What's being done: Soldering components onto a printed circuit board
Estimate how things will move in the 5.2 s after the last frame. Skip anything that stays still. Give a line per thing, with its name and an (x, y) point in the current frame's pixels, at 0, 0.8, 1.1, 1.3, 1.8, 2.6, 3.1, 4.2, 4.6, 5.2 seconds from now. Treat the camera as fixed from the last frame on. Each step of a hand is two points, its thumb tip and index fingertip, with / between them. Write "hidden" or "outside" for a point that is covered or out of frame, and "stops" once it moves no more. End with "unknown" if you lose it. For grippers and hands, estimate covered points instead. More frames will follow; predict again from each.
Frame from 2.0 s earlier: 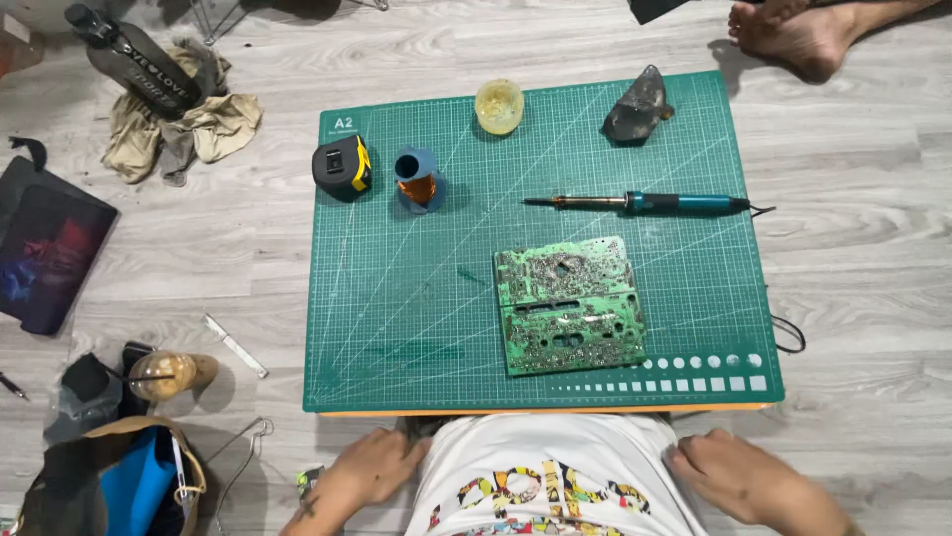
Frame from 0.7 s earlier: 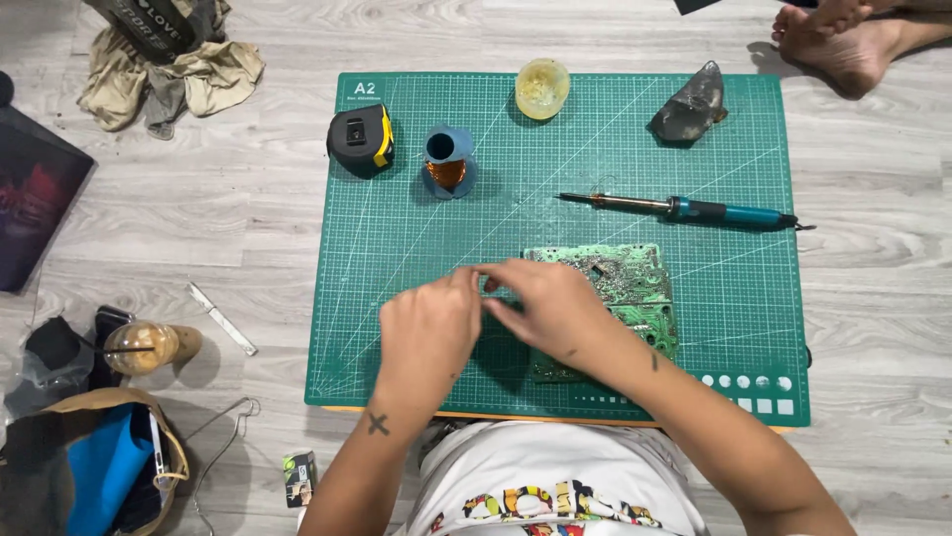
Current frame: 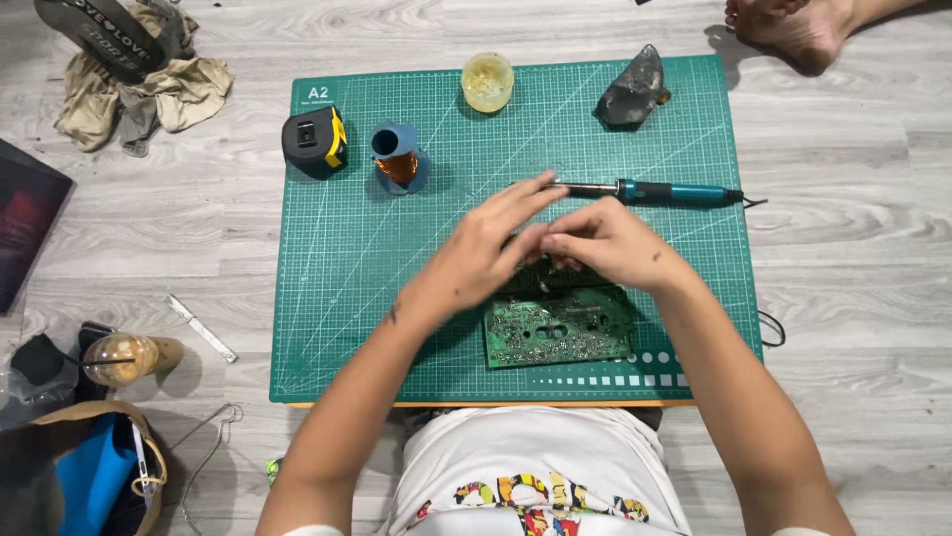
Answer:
teal soldering iron: (628, 191) (628, 191) (628, 191) (628, 191) (628, 191) (682, 155) (727, 158) (693, 157) (641, 164) (620, 169)
thin copper wire piece: (541, 235) (538, 224) (527, 222) (522, 224) (513, 231) (482, 279) (484, 279) (479, 271) (468, 270) (473, 277)
left hand: (543, 224)/(562, 187) (538, 210)/(541, 210) (535, 204)/(534, 206) (535, 215)/(538, 202) (539, 230)/(547, 213) (539, 245)/(540, 236) (540, 240)/(539, 236) (541, 254)/(534, 246) (536, 253)/(533, 244) (542, 233)/(550, 227)
right hand: (551, 246)/(537, 247) (546, 239)/(542, 229) (546, 233)/(545, 222) (548, 227)/(547, 229) (633, 188)/(633, 169) (701, 171)/(726, 133) (753, 139)/(738, 149) (710, 132)/(687, 145) (659, 148)/(637, 146) (593, 218)/(589, 204)

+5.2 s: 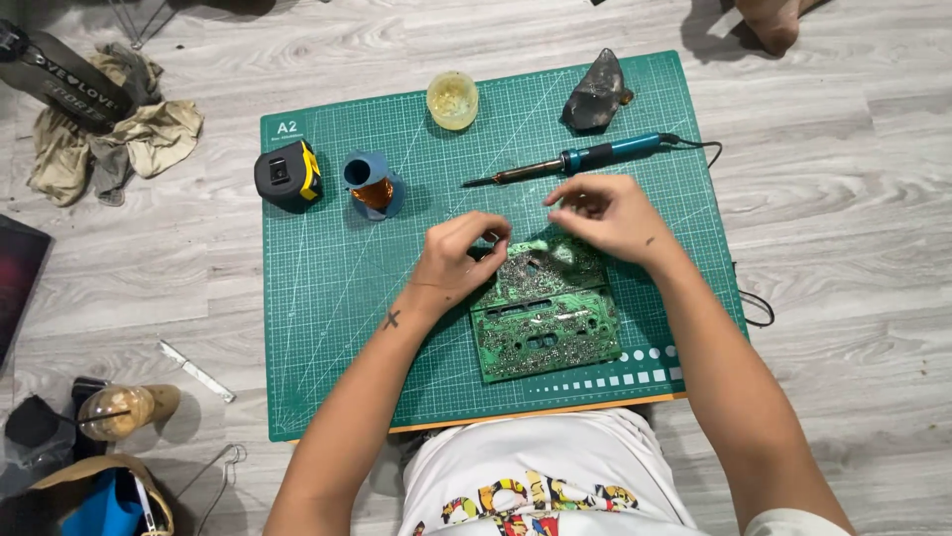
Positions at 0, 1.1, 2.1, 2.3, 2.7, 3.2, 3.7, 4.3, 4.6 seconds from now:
thin copper wire piece: (452, 287) (500, 228) (510, 237) (512, 239) (508, 233) (501, 238) (503, 242) (446, 279) (447, 266)
left hand: (506, 237)/(513, 230) (505, 231)/(508, 210) (513, 242)/(514, 238) (512, 241)/(512, 239) (504, 231)/(503, 225) (506, 233)/(500, 218) (504, 241)/(509, 229) stops
right hand: (554, 217)/(549, 204) (525, 251)/(517, 252) (525, 229)/(521, 231) (523, 229)/(519, 234) (527, 226)/(528, 231) (527, 241)/(523, 239) (532, 244)/(523, 241) (526, 251)/(523, 246) (524, 246)/(520, 243)

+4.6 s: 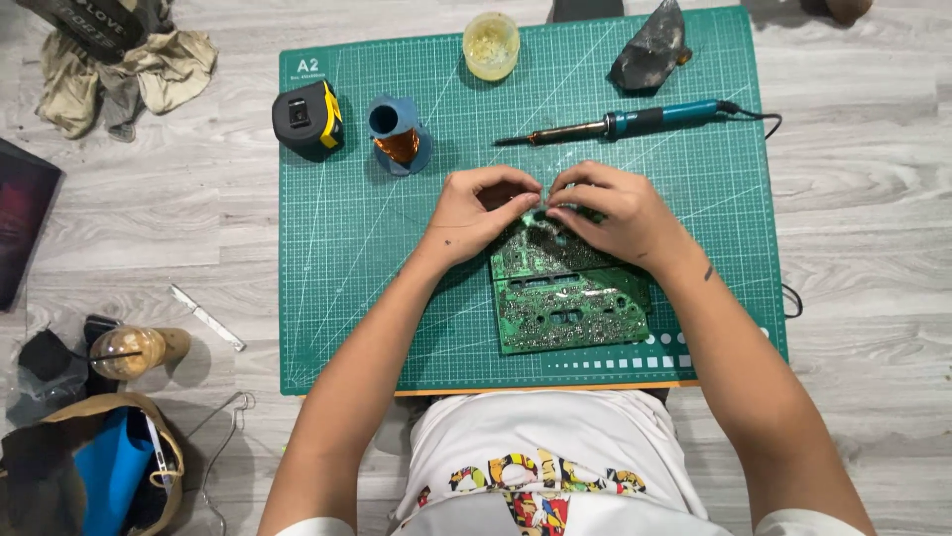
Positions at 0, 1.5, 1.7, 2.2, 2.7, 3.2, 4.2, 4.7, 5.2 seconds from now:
teal soldering iron: (616, 125) (616, 125) (616, 125) (620, 117) (626, 102) (678, 112) (679, 137) (676, 139) (669, 147)
thin copper wire piece: (470, 225) (461, 249) (463, 247) (467, 245) (475, 251) (474, 247) (473, 240) (465, 244) (464, 246)
left hand: (533, 202)/(538, 189) (528, 214)/(534, 205) (530, 214)/(537, 203) (529, 212)/(535, 204) (532, 216)/(532, 209) (532, 205)/(534, 199) (529, 197)/(532, 182) (526, 203)/(528, 189) (524, 207)/(530, 191)
right hand: (555, 208)/(552, 205) (645, 141)/(647, 118) (662, 131)/(672, 108) (661, 127)/(665, 98) (658, 105)/(677, 78) (723, 77)/(746, 83) (687, 110)/(679, 130) (676, 110)/(666, 131) (672, 116)/(662, 137)

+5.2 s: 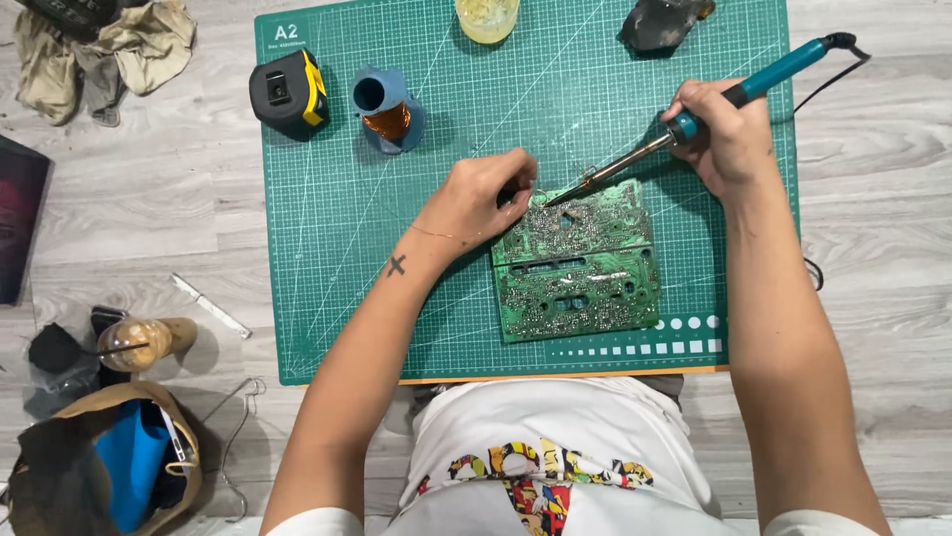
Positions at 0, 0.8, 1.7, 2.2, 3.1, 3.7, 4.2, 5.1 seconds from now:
teal soldering iron: (683, 128) (678, 139) (675, 135) (694, 123) (652, 80) (624, 75) stops
thin copper wire piece: (458, 238) (452, 234) (458, 211) (456, 211) (452, 136) (496, 140) (509, 129) (504, 131)
left hand: (523, 195)/(529, 178) (521, 193)/(524, 176) (524, 185)/(529, 173) (525, 182)/(529, 171) (455, 101)/(456, 83) (504, 128)/(499, 116) (508, 129)/(513, 109) (502, 123)/(504, 108)
right hand: (687, 90)/(675, 113) (677, 102)/(676, 120) (674, 96)/(664, 115) (698, 81)/(686, 104) (676, 44)/(691, 80) (528, 144)/(518, 136) (530, 136)/(520, 135) (523, 130)/(516, 130)

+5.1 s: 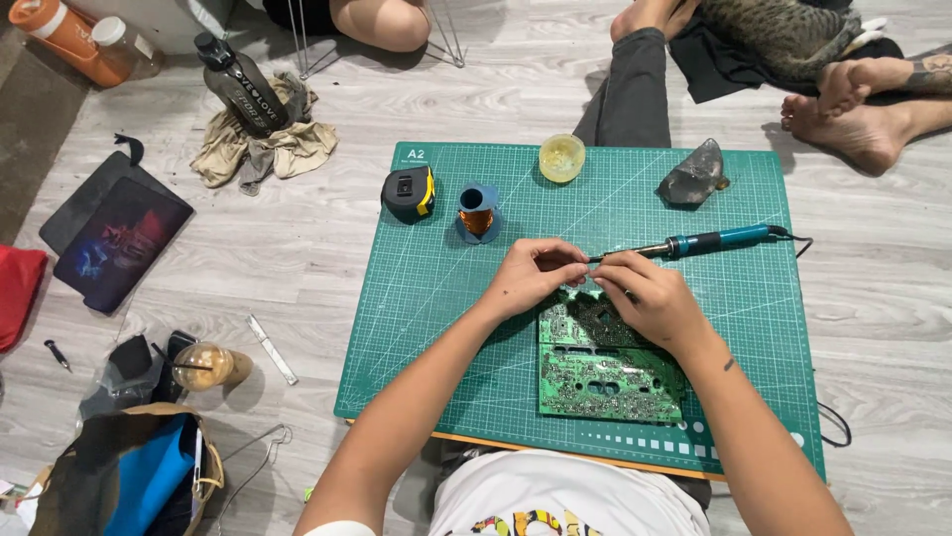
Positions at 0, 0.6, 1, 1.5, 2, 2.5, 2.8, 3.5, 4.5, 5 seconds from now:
teal soldering iron: (678, 246) (678, 246) (678, 246) (673, 265) (692, 248) (711, 252) (691, 270) stops
thin copper wire piece: (585, 274) (584, 276) (568, 267) (521, 292) (511, 322) stops
left hand: (582, 269)/(585, 259) (584, 277)/(588, 265) (572, 258)/(574, 246) (563, 265)/(568, 256) (566, 301)/(575, 295) (571, 306)/(579, 299) stops
right hand: (602, 274)/(597, 273) (599, 281)/(591, 281) (607, 283)/(598, 257) (703, 280)/(706, 254) (714, 250)/(747, 227) (724, 236)/(741, 233) (683, 261)/(687, 259) (680, 266)/(686, 268) (687, 270)/(692, 272) (681, 274)/(688, 276)

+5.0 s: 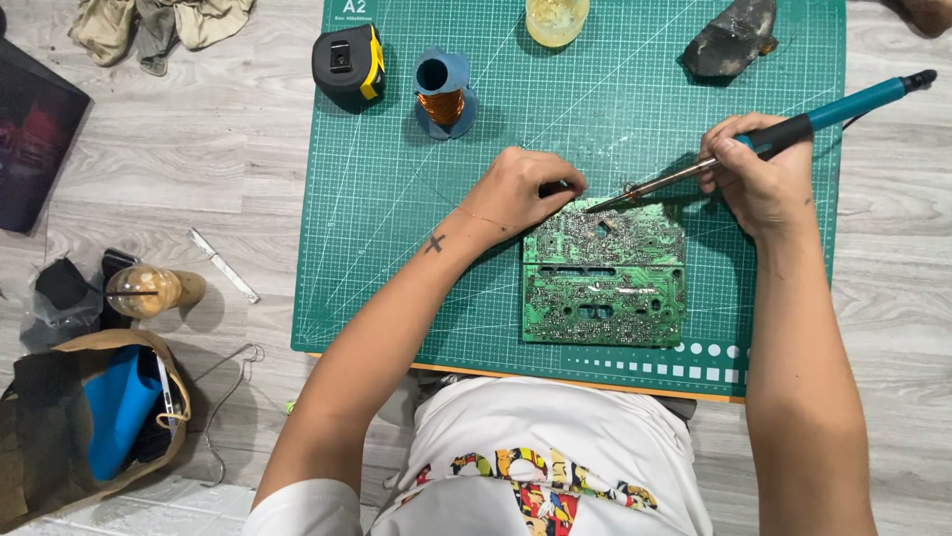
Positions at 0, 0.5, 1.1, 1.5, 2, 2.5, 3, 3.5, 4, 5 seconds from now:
teal soldering iron: (735, 150) (735, 151) (739, 149) (737, 150) (735, 150) (733, 152) (731, 153) (730, 153) (730, 153) (715, 127)
thin copper wire piece: (492, 223) (495, 225) (495, 223) (495, 222) (498, 221) (500, 216) (500, 215) (501, 215) (502, 213) (504, 247)
left hand: (571, 194)/(581, 188) (571, 193)/(583, 184) (571, 191)/(581, 184) (574, 190)/(584, 180) (576, 188)/(584, 180) (574, 191)/(583, 181) (576, 188)/(586, 181) (574, 187)/(584, 181) (574, 185)/(582, 182) (588, 178)/(593, 166)
right hand: (718, 142)/(727, 144) (718, 142)/(725, 143) (726, 140)/(734, 138) (719, 140)/(729, 141) (718, 141)/(727, 141) (718, 145)/(726, 142) (714, 146)/(723, 143) (715, 145)/(725, 143) (714, 147)/(725, 142) (710, 135)/(714, 165)

